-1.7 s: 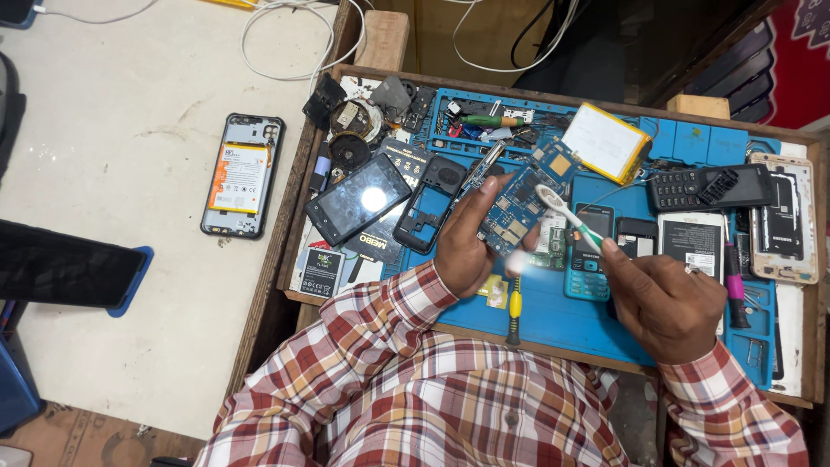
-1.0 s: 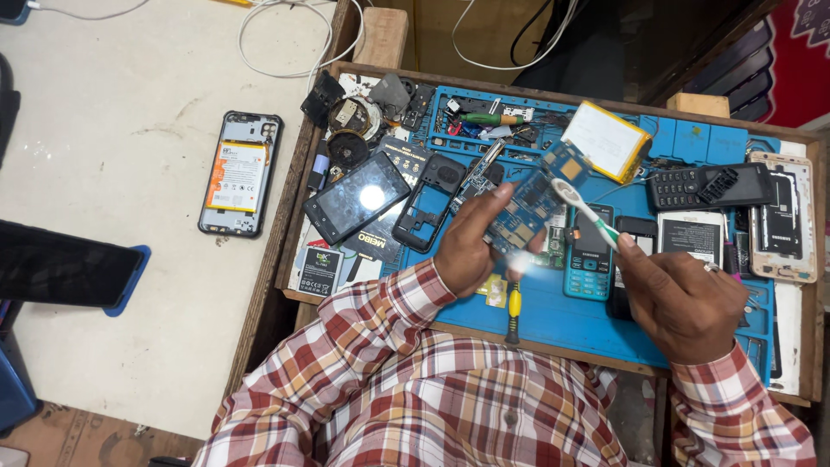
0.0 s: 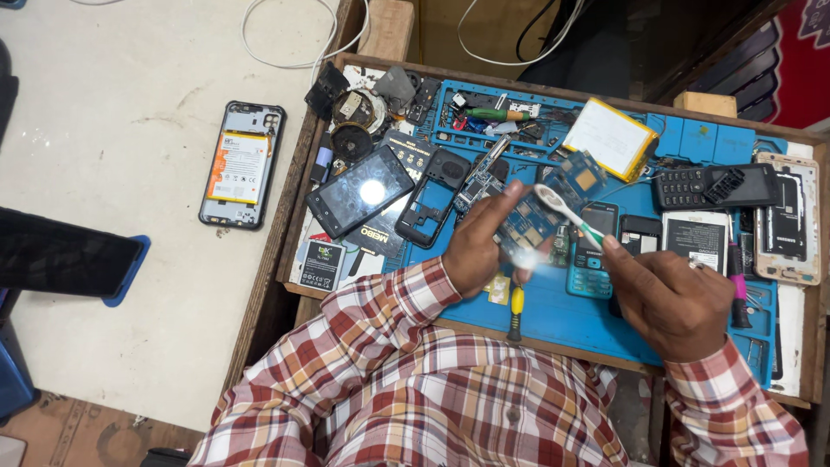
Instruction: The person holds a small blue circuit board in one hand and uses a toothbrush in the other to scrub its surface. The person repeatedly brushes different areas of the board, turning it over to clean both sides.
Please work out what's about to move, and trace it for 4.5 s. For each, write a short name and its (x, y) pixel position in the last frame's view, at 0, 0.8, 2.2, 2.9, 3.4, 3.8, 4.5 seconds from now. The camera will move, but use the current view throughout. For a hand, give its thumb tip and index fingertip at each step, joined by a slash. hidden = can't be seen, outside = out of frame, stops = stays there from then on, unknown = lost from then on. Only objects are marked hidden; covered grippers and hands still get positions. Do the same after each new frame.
blue circuit board: (547, 208) (555, 204) (595, 238) (632, 243) (678, 233) (718, 238) (639, 265)
green and white toothbrush: (595, 237) (647, 236) (623, 226) (659, 212) (722, 206) (729, 209) (616, 221)
left hand: (505, 185)/(550, 220) (522, 187)/(570, 205) (568, 243)/(589, 222) (485, 173)/(588, 199) (499, 221)/(605, 224) (535, 288)/(611, 264) (642, 326)/(642, 254)
right hand: (616, 269)/(609, 243) (646, 249)/(659, 226) (624, 258)/(608, 253) (650, 256)/(640, 263) (687, 243)/(691, 256) (743, 251)/(718, 262) (635, 273)/(609, 254)

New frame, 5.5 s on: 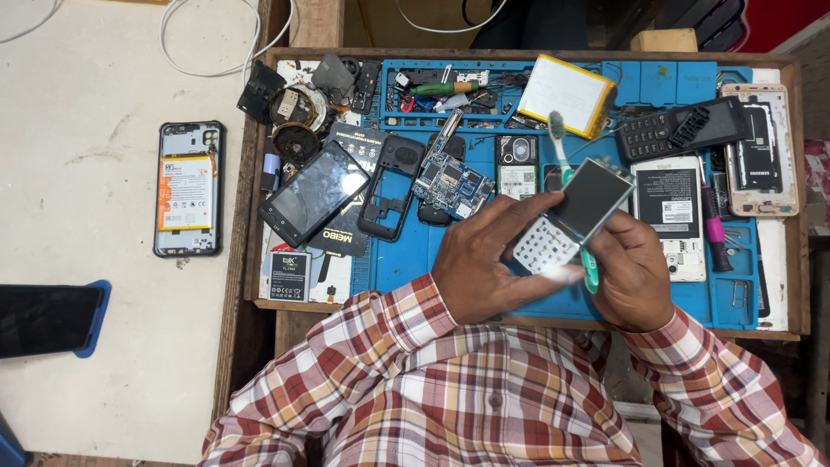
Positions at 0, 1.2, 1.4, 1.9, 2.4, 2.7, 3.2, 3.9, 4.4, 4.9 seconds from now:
blue circuit board: (572, 218) (536, 180) (497, 148) (478, 162) (491, 174) (501, 174) (505, 167) (480, 158) (482, 162) (491, 169)
green and white toothbrush: (571, 197) (631, 177) (584, 231) (573, 224) (564, 219) (585, 188) (566, 203) (567, 211) (571, 197) (557, 204)
left hand: (575, 288)/(560, 193) (497, 202)/(529, 162) (471, 170)/(489, 132) (476, 180)/(494, 138) (504, 203)/(514, 149) (507, 205)/(520, 147) (491, 188)/(523, 148) (449, 162)/(511, 159) (447, 161)/(513, 153) (459, 167)/(515, 172)
right hand: (589, 228)/(567, 216) (619, 221)/(608, 223) (588, 313)/(597, 309) (549, 437)/(562, 421) (545, 292)/(570, 301) (562, 237)/(560, 221) (567, 238)/(579, 186) (572, 231)/(574, 195) (579, 227)/(584, 186) (563, 235)/(564, 200)

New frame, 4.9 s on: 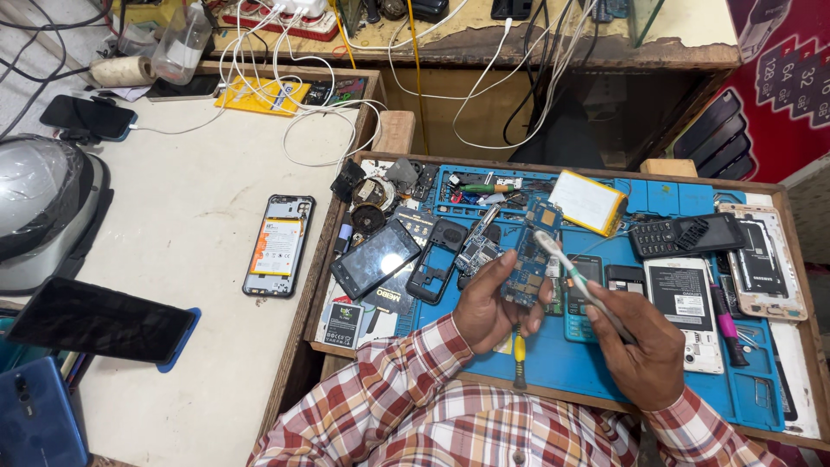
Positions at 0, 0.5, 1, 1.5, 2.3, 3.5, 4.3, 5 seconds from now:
green and white toothbrush: (586, 288) (583, 296) (593, 281) (560, 308) (589, 287) (585, 284) (574, 297) (587, 288)
left hand: (505, 248)/(550, 258) (498, 243)/(552, 259) (498, 244)/(553, 256) (492, 242)/(547, 254) (492, 244)/(541, 263) (497, 249)/(539, 274) (497, 246)/(544, 267) (496, 246)/(549, 262)
right hand: (592, 316)/(593, 285) (597, 322)/(588, 298) (605, 314)/(601, 289) (590, 331)/(574, 307) (596, 325)/(594, 300) (593, 322)/(586, 298) stops

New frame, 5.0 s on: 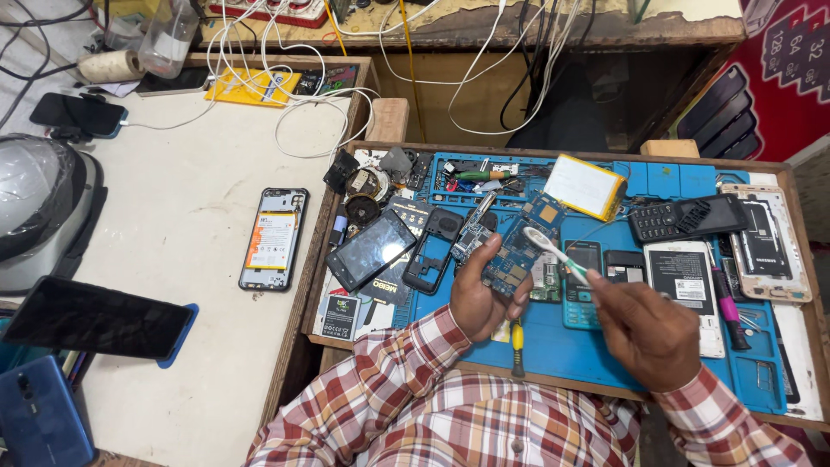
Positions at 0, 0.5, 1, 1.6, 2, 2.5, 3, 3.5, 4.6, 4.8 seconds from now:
blue circuit board: (523, 244) (528, 237) (533, 241) (522, 244) (491, 243) (490, 238) (521, 254) (507, 243) (523, 250) (513, 246)
green and white toothbrush: (584, 275) (588, 267) (580, 274) (570, 284) (559, 306) (544, 299) (559, 291) (551, 293) (559, 278) (553, 287)
left hand: (490, 235)/(544, 249) (506, 240)/(542, 237) (535, 256)/(541, 220) (532, 259)/(535, 232) (503, 234)/(522, 220) (456, 232)/(519, 211) (487, 233)/(552, 242) (475, 229)/(541, 241) (503, 250)/(537, 236) (493, 241)/(527, 227)
right hand: (590, 307)/(581, 281) (599, 301)/(597, 268) (587, 304)/(587, 268) (583, 312)/(579, 276) (567, 325)/(558, 289) (564, 327)/(556, 291) (574, 319)/(569, 284) (567, 325)/(558, 289) (570, 313)/(568, 274) (566, 314)/(563, 277)

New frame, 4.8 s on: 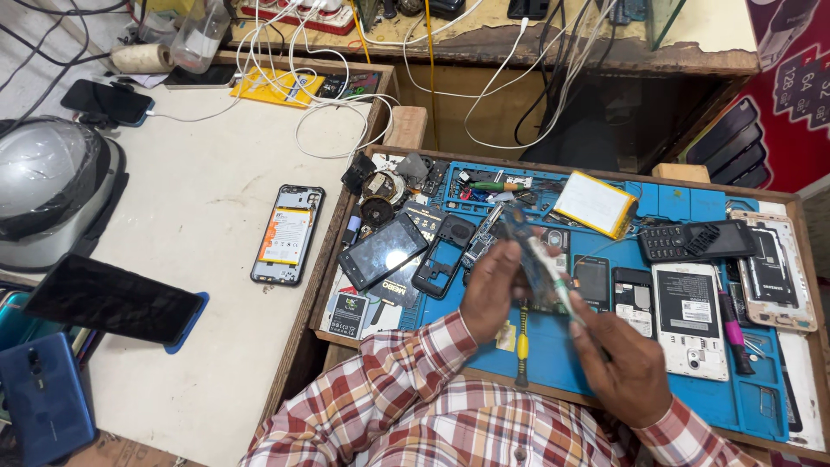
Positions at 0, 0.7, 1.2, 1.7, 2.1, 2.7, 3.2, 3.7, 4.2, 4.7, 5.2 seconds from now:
blue circuit board: (529, 256) (512, 244) (519, 247) (527, 252) (542, 265) (550, 273) (543, 265) (557, 275) (551, 269) (556, 279) (563, 286)
green and white toothbrush: (567, 298) (557, 303) (560, 297) (565, 296) (573, 297) (581, 293) (573, 298) (591, 293) (581, 292) (587, 290) (593, 289)
left hand: (510, 249)/(543, 238) (492, 238)/(526, 226) (497, 237)/(529, 227) (507, 241)/(539, 234) (516, 246)/(555, 245) (530, 260)/(559, 252) (519, 247)/(557, 247) (537, 262)/(565, 254) (531, 257)/(561, 254) (536, 263)/(563, 265) (546, 270)/(570, 265)
right hand: (578, 327)/(577, 290) (570, 336)/(568, 297) (573, 333)/(571, 294) (577, 330)/(575, 292) (582, 331)/(582, 293) (586, 326)/(586, 289) (584, 330)/(583, 294) (591, 322)/(592, 285) (587, 325)/(588, 286) (590, 324)/(591, 286) (595, 322)/(596, 286)

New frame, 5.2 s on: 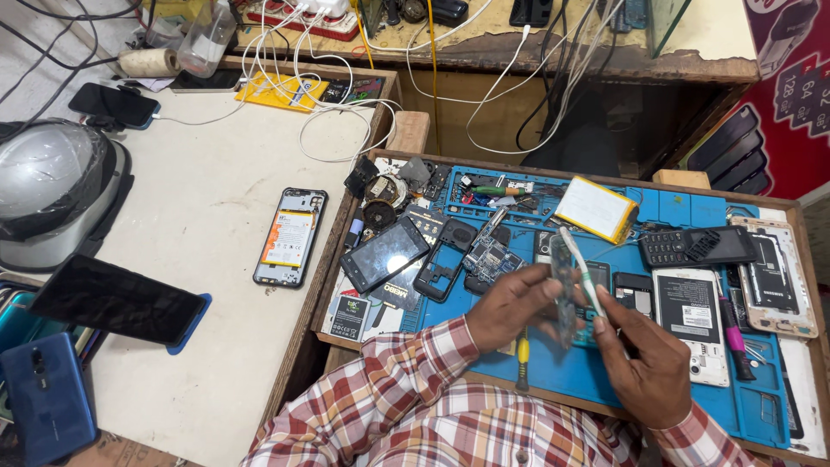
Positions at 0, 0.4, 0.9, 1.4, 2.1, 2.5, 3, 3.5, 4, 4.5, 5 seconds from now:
blue circuit board: (563, 289) (559, 283) (554, 279) (524, 251) (565, 292) (514, 246) (522, 249) (550, 270) (541, 262) (509, 238) (575, 307)
green and white toothbrush: (593, 292) (587, 294) (585, 296) (564, 302) (586, 296) (564, 304) (572, 299) (582, 296) (577, 298) (562, 302) (604, 290)
left hand: (545, 274)/(570, 268) (538, 267)/(564, 267) (539, 268)/(562, 263) (513, 248)/(538, 236) (548, 285)/(573, 280) (504, 244)/(528, 230) (511, 247)/(533, 232) (547, 278)/(556, 242) (538, 268)/(545, 236) (510, 242)/(521, 217) (566, 311)/(591, 281)
right hand: (594, 325)/(595, 289) (592, 327)/(593, 289) (589, 328)/(591, 290) (577, 335)/(575, 296) (592, 326)/(594, 288) (578, 335)/(575, 296) (582, 332)/(580, 293) (590, 328)/(591, 288) (585, 330)/(584, 291) (576, 336)/(573, 297) (607, 320)/(612, 284)

